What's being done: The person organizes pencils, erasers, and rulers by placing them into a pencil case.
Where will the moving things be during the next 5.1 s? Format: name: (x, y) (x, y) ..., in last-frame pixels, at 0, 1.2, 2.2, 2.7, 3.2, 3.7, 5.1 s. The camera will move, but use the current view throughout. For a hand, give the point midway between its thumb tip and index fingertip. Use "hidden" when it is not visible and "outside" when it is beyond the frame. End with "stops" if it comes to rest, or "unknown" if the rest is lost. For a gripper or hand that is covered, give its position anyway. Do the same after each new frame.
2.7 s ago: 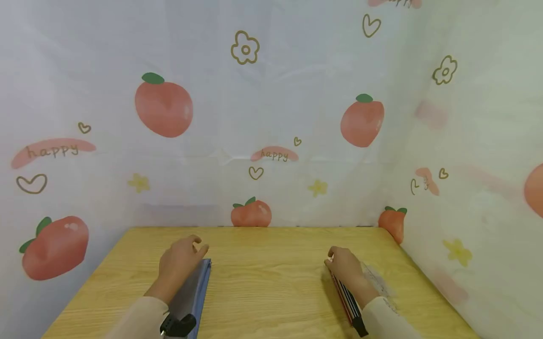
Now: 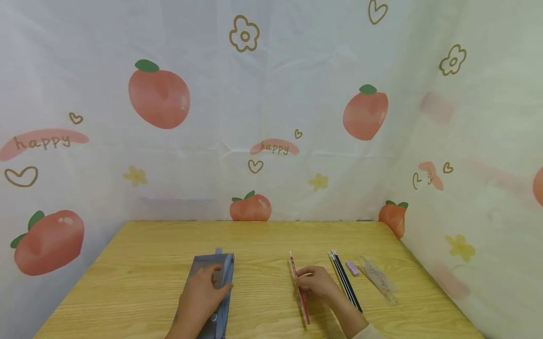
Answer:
blue mesh pencil case: (208, 295) (227, 292) (241, 292) stops
red pencil: (299, 289) (276, 291) (263, 292) (262, 297) hidden hidden hidden
left hand: (222, 279) (232, 279) (247, 280) (250, 281) (249, 281) (246, 279) (245, 278)
right hand: (294, 282) (271, 284) (260, 287) (257, 284) (260, 282) (331, 271) (328, 277)

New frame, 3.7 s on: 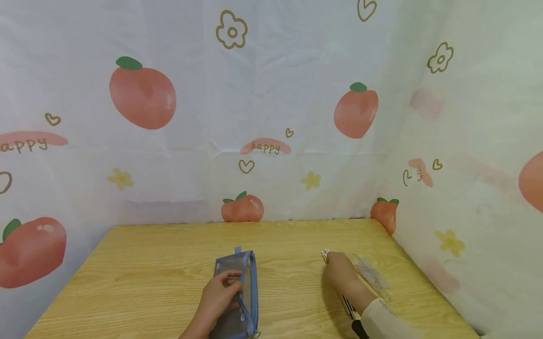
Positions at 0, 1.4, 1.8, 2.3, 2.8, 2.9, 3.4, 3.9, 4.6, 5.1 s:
yellow pencil: hidden (326, 284) (312, 290) (298, 293) (286, 292) (284, 294) (271, 296) (265, 296) (259, 297) (257, 297)
right hand: (325, 271) (321, 277) (307, 285) (293, 282) (282, 282) (279, 283) (267, 286) (261, 286) (254, 284) (253, 282)

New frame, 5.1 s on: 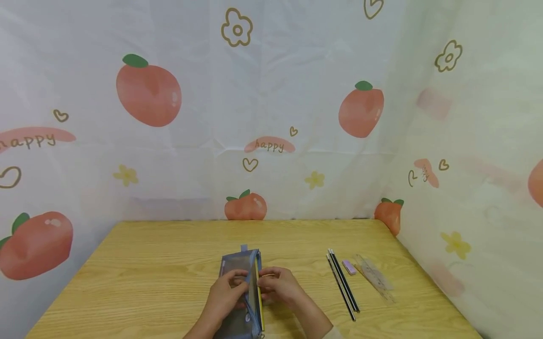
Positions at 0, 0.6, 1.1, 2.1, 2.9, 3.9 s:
blue and white striped pencil: (339, 285) (339, 285) (340, 287) (324, 287) (294, 291) (266, 297)
right hand: (255, 280) (273, 274) (336, 274) (317, 275) (288, 280) (262, 284)

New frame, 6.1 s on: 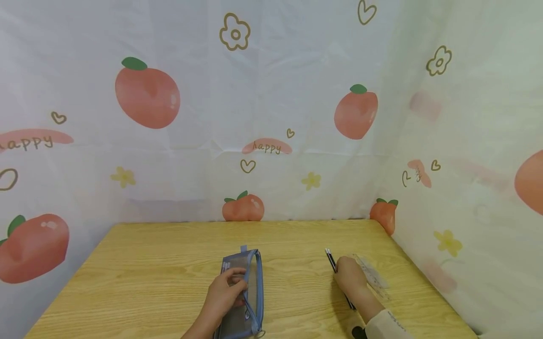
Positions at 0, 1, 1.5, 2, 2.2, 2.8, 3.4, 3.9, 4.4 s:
dark blue pencil: (339, 280) (322, 282) (309, 285) (292, 287) (284, 289) (269, 292) (261, 294) stops
right hand: (337, 278) (320, 280) (305, 281) (288, 284) (280, 285) (265, 290) (257, 288) stops

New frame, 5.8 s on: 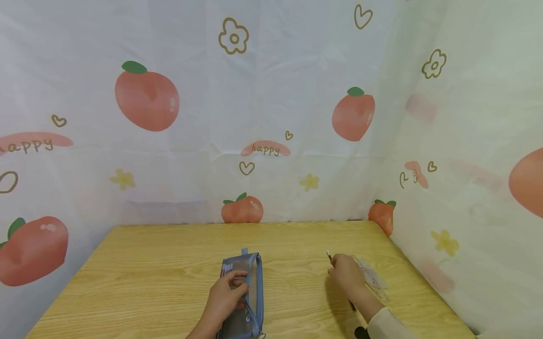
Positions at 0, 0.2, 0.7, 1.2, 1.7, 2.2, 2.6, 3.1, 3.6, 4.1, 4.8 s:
black pencil: (341, 282) (341, 282) (340, 281) (334, 286) (324, 288) (304, 291) (293, 294) (282, 298) (272, 300) (268, 297) (261, 295)
right hand: (327, 269) (338, 277) (339, 282) (332, 285) (320, 286) (300, 289) (289, 292) (277, 296) (269, 299) (264, 295) (257, 291)

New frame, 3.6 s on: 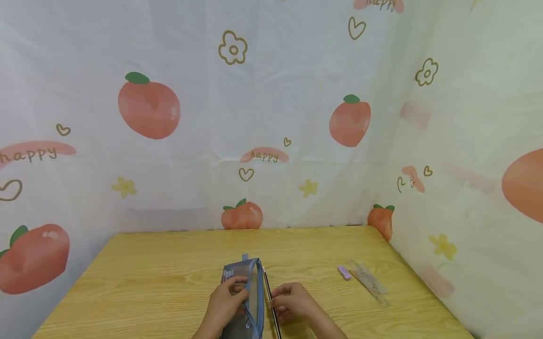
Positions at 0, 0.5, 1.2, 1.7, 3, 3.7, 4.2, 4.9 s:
black pencil: (272, 304) (268, 302) (261, 300) (258, 299) (252, 292) hidden hidden hidden
right hand: (269, 303) (264, 300) (257, 295) (259, 291) (270, 283) (264, 285) (336, 261) (341, 269)

